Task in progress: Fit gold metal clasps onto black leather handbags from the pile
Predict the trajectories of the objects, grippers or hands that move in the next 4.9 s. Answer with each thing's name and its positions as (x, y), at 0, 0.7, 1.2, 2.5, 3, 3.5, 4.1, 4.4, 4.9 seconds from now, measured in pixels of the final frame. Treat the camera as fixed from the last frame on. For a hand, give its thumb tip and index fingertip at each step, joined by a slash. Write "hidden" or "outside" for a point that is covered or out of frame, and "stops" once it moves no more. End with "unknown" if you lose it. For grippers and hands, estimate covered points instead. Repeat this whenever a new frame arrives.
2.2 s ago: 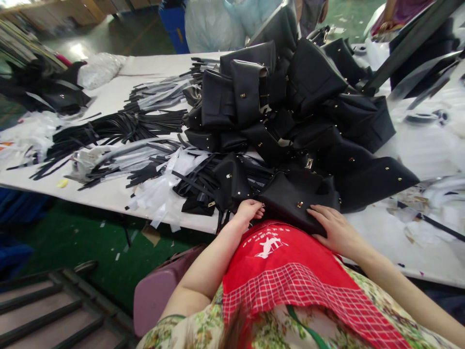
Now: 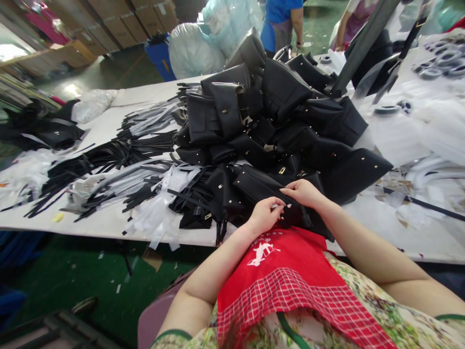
black leather handbag with gold clasp: (269, 194) (268, 199) (261, 198) (246, 221) (244, 225) (224, 59) (242, 90) stops
black leather handbag with gold clasp: (220, 190) (220, 190) (220, 190) (220, 190) (220, 190) (220, 190) (220, 190) (213, 199) (209, 200)
left hand: (282, 208)/(285, 207) (270, 203)/(268, 209) (239, 217)/(240, 218) unknown
right hand: (281, 191)/(284, 198) (281, 194)/(282, 199) (271, 209)/(275, 203) (275, 260)/(250, 260) (272, 257)/(246, 253) (254, 102)/(253, 76) (248, 186)/(249, 186) (240, 192)/(229, 183) (230, 208)/(229, 205)

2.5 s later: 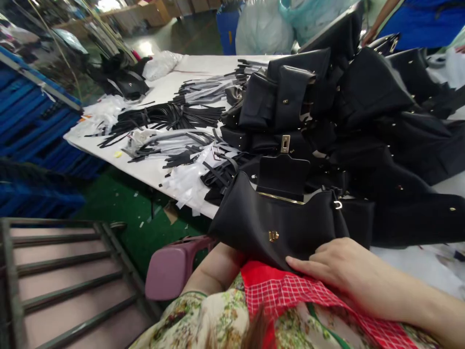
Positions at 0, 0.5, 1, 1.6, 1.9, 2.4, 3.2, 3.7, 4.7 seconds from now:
black leather handbag with gold clasp: (275, 221) (271, 224) (317, 39) (313, 85) stops
black leather handbag with gold clasp: (259, 182) (259, 182) (259, 182) (259, 182) (247, 187) (241, 187) (238, 193) (208, 194) (213, 203)
right hand: (315, 278)/(286, 265) (309, 273)/(282, 256) (357, 101)/(369, 67) (285, 187)/(284, 187) (274, 190)/(265, 177) (258, 201)/(258, 198) (248, 191)/(253, 184) (234, 185)/(246, 194) (231, 198)/(243, 207)

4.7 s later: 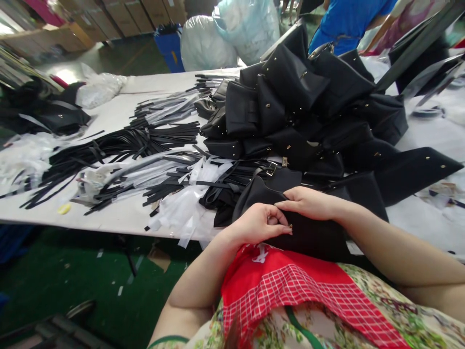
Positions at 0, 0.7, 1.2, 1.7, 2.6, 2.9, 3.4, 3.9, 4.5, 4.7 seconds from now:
black leather handbag with gold clasp: (291, 215) (292, 210) (277, 207) (291, 220) (295, 205) (288, 184) (275, 190) (275, 182) (283, 184) (283, 185)
left hand: (294, 232)/(287, 233) (276, 229)/(268, 230) (260, 170)/(254, 180) (298, 207)/(296, 208) (306, 223)/(298, 224) (287, 208)/(279, 216) (282, 213)/(283, 221) (275, 211)/(273, 212) (282, 216)/(281, 217) (282, 217)/(280, 220)
right hand: (275, 205)/(291, 212) (278, 201)/(292, 207) (280, 223)/(288, 229) (304, 191)/(300, 215) (309, 178)/(317, 200) (284, 190)/(285, 212) (270, 188)/(271, 205) (273, 197)/(275, 213) (283, 198)/(274, 200) (282, 198)/(275, 204)

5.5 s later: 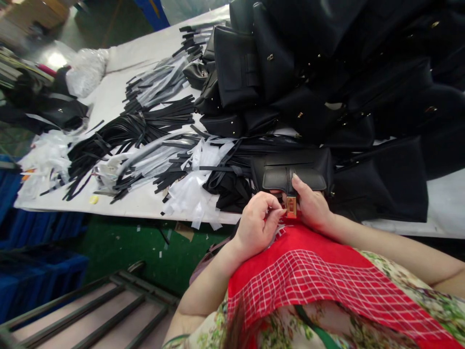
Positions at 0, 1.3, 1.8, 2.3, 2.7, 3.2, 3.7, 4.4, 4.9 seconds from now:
black leather handbag with gold clasp: (291, 174) (296, 177) (285, 176) (276, 172) (273, 171) (276, 163) (275, 165) (278, 163) (280, 164)
left hand: (282, 210)/(279, 215) (295, 212)/(291, 215) (295, 211)/(295, 219) (261, 198)/(268, 196) (267, 196)/(269, 190) (277, 186)/(277, 177) (278, 193)/(282, 182) (278, 189)/(280, 188) (276, 176)/(274, 177)
right hand: (293, 176)/(285, 195) (300, 182)/(285, 183) (291, 174)/(275, 192) (291, 169)/(283, 178) (275, 165)/(275, 175) (272, 164)/(277, 181) (272, 164)/(280, 179) (278, 179)/(272, 181) (280, 181)/(274, 181)

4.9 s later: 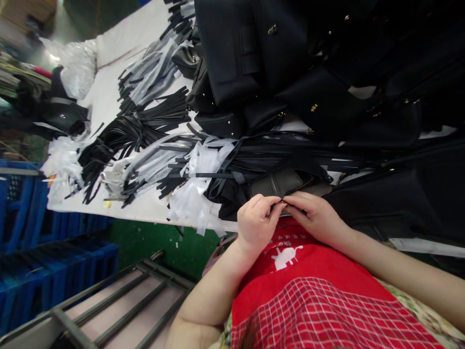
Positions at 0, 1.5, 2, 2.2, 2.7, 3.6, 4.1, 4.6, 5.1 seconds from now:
black leather handbag with gold clasp: (287, 185) (284, 185) (283, 185) (284, 186) (285, 186) (284, 190) (284, 190) (284, 193) (285, 197)
left hand: (281, 204)/(279, 203) (279, 204)/(277, 211) (277, 215)/(278, 219) (275, 210)/(273, 205) (280, 202)/(280, 203) (274, 208)/(273, 213) (266, 210)/(268, 216) (268, 209)/(268, 214) unknown
right hand: (287, 207)/(279, 206) (287, 209)/(279, 204) (282, 205)/(277, 211) (280, 210)/(273, 211) (283, 211)/(279, 215) (281, 207)/(283, 220) (275, 209)/(284, 220) (275, 211)/(284, 223) (276, 215)/(284, 225)

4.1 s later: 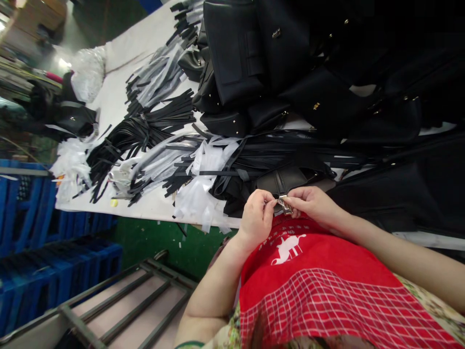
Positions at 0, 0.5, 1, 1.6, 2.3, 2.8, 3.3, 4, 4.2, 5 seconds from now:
black leather handbag with gold clasp: (289, 182) (289, 184) (290, 189) (286, 188) (277, 193) (275, 192) (277, 194) (275, 192) stops
right hand: (281, 200)/(289, 211) (281, 202)/(289, 213) (281, 205)/(289, 216) (283, 208)/(288, 215) (283, 202)/(287, 209) (284, 208)/(288, 212) (284, 209)/(287, 214) (282, 209)/(286, 214) (282, 209)/(286, 214) (282, 195)/(290, 203)

